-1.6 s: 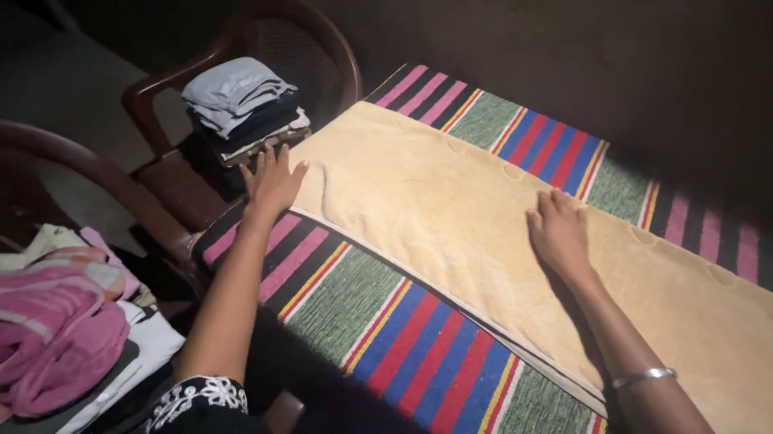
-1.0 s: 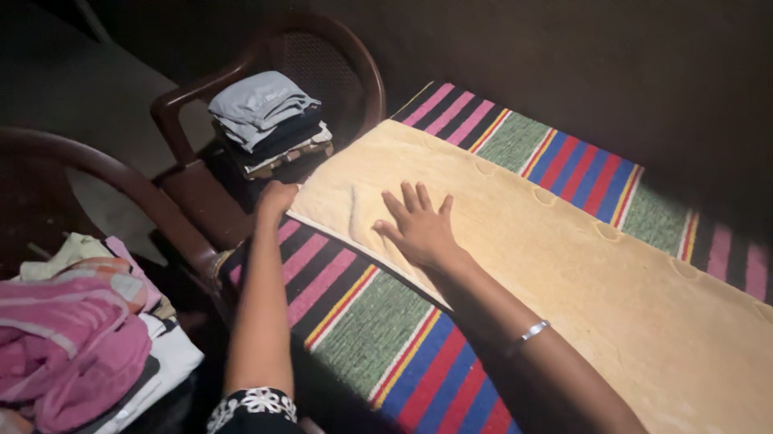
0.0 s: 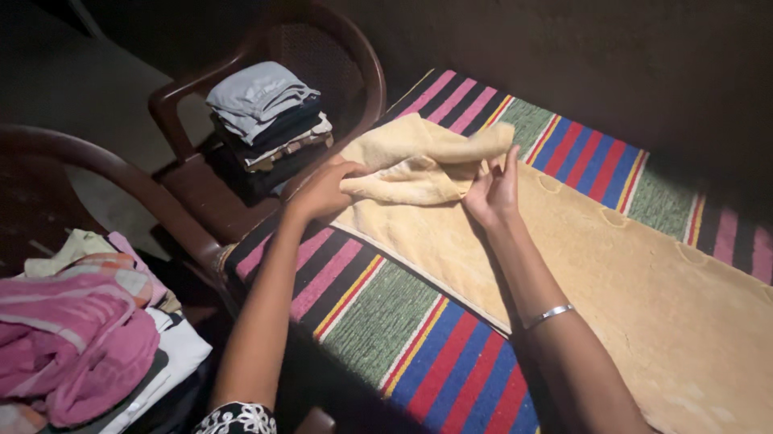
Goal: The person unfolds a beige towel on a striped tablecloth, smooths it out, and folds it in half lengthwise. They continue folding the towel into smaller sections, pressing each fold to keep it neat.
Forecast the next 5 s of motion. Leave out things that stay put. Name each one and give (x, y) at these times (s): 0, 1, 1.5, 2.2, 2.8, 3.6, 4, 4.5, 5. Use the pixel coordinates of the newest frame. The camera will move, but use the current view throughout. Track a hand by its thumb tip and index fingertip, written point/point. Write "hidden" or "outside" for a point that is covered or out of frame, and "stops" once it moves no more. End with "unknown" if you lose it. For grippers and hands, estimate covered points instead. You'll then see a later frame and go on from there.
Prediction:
beige towel: (556, 271) (512, 239) (506, 228) (476, 222) (485, 226) (522, 253) (532, 253) (533, 257) (537, 259)
left hand: (353, 198)/(364, 171) (321, 214)/(329, 205) (354, 228)/(362, 198) (376, 230)/(384, 203) (309, 199)/(323, 176) (374, 221)/(354, 179) (354, 212)/(359, 200) (352, 208)/(347, 204) (329, 213)/(315, 169)
right hand: (519, 149)/(483, 139) (508, 86)/(514, 104) (484, 123)/(495, 132) (398, 97)/(408, 93) (427, 127)/(440, 113) (393, 175)/(386, 159) (405, 174)/(409, 161) (376, 240)/(368, 215) (385, 193)/(375, 172)

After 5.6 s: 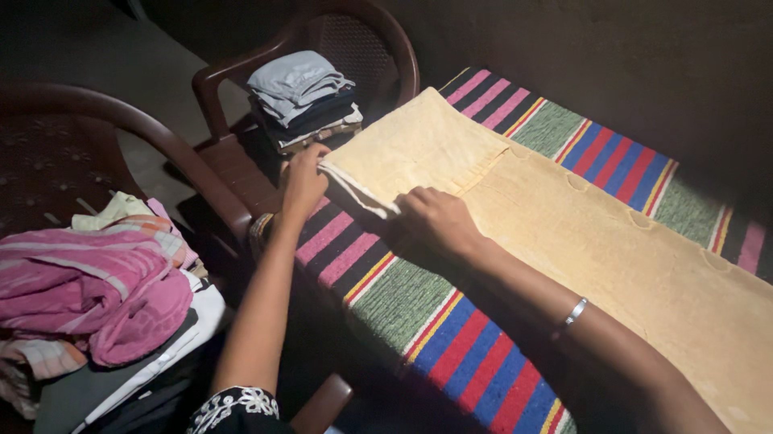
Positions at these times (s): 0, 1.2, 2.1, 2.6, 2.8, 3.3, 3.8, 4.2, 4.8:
beige towel: (556, 247) (525, 231) (552, 236) (558, 242) (561, 241) (559, 237) (559, 230) (550, 220) (552, 224)
left hand: (325, 167)/(330, 153) (332, 171)/(341, 150) (397, 208)/(391, 199) (366, 203)/(376, 194) (365, 206)/(371, 194) (348, 190)/(333, 184) (404, 207)/(393, 160) (417, 116)/(416, 121) (433, 120)/(432, 100)
right hand: (402, 217)/(400, 201) (487, 134)/(497, 116) (422, 191)/(416, 169) (403, 232)/(398, 202) (404, 233)/(395, 203) (423, 196)/(427, 197) (437, 154)/(448, 131) (405, 167)/(407, 141) (449, 144)/(472, 121)

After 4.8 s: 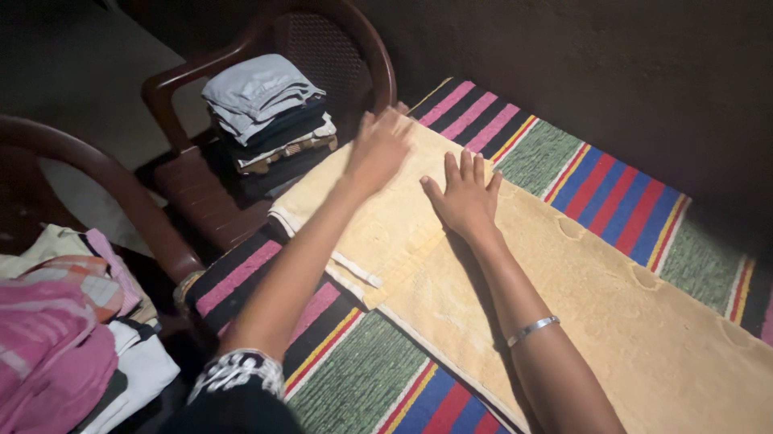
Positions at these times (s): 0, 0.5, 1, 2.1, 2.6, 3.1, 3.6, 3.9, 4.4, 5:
beige towel: (543, 277) (543, 288) (571, 325) (566, 323) (562, 308) (543, 287) (538, 274) (547, 291) (552, 299) (558, 303)
left hand: (409, 150)/(408, 125) (368, 203)/(361, 174) (378, 215)/(367, 212) (386, 222)/(388, 193) (334, 160)/(313, 148) (337, 159)/(329, 160) (336, 165)/(322, 162) (402, 190)/(389, 155) (426, 206)/(417, 172) (445, 215)/(442, 178)
right hand: (426, 181)/(453, 152) (432, 184)/(445, 160) (443, 223)/(457, 193) (396, 261)/(402, 223) (395, 252)/(401, 219) (342, 191)/(342, 162) (417, 153)/(443, 130) (448, 157)/(476, 138) (481, 192)/(497, 176) (628, 267)/(664, 252)

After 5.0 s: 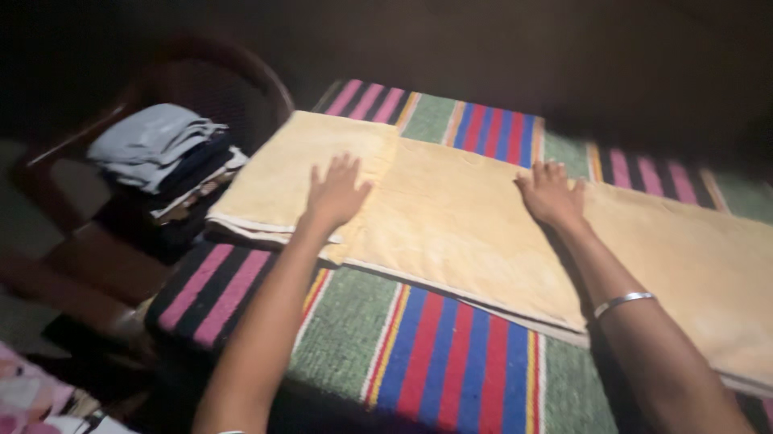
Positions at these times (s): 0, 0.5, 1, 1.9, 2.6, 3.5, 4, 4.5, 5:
beige towel: (483, 223) (503, 238) (503, 228) (513, 235) (516, 233) (517, 239) (505, 234) (506, 233) (483, 217)
left hand: (370, 184)/(357, 157) (507, 214)/(498, 185) (585, 231)/(578, 202) (488, 190)/(474, 164) (466, 196)/(451, 168) (303, 163)/(266, 143) (252, 186)/(228, 185) (241, 168)/(224, 171) (269, 191)/(254, 183)
right hand: (520, 176)/(540, 158) (520, 202)/(536, 181) (667, 220)/(685, 203) outside (734, 255)/(762, 235) (397, 204)/(405, 178) (373, 209)/(381, 180) (376, 208)/(386, 180) (313, 158)/(299, 132)

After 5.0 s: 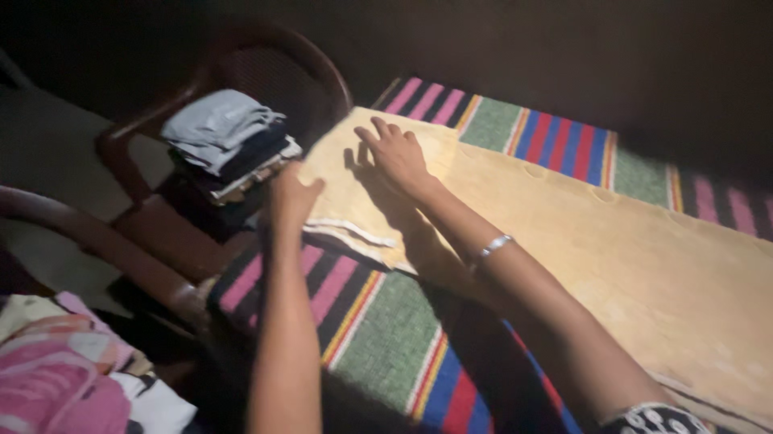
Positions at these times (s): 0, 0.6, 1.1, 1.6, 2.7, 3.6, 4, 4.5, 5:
beige towel: (537, 241) (524, 236) (507, 215) (475, 209) (584, 292) (612, 299) (610, 294) (596, 283) (587, 275)
left hand: (322, 183)/(309, 173) (324, 176)/(314, 169) (283, 143)/(269, 135) (261, 148)/(241, 147) (465, 280)/(470, 250) (314, 255)/(328, 232) (386, 211)/(386, 199) (396, 210)/(376, 175) (453, 225)/(431, 184)
right hand: (369, 155)/(360, 128) (366, 137)/(357, 128) (338, 85)/(334, 69) (313, 101)/(305, 84) (484, 181)/(496, 171) (417, 251)/(410, 217) (374, 304)/(360, 269) (456, 229)/(445, 194) (457, 192)/(463, 168)

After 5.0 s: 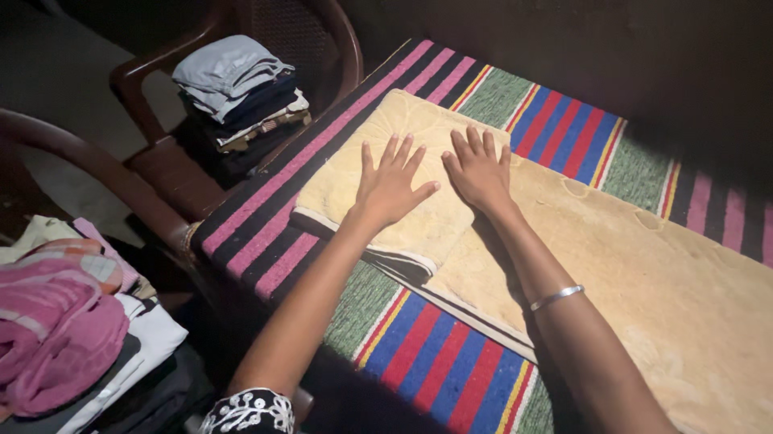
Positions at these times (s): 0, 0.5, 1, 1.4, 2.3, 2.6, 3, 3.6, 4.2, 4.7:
beige towel: (562, 247) (570, 243) (563, 245) (562, 245) (579, 251) (579, 251) (581, 254) (581, 251) (572, 250) (571, 255)
left hand: (438, 187)/(422, 145) (435, 136)/(426, 112) (378, 168)/(372, 138) (380, 169)/(371, 138) (507, 300)/(560, 259) (484, 248)/(530, 216) (454, 186)/(447, 146) (407, 166)/(397, 136) (454, 124)/(451, 102) (385, 152)/(379, 123)
right hand: (448, 156)/(458, 131) (446, 160)/(455, 135) (444, 160)/(455, 136) (388, 184)/(400, 152) (414, 157)/(415, 147) (414, 155)/(418, 141) (438, 187)/(438, 154) (444, 194)/(448, 162) (451, 191)/(458, 159) (453, 194)/(459, 163)

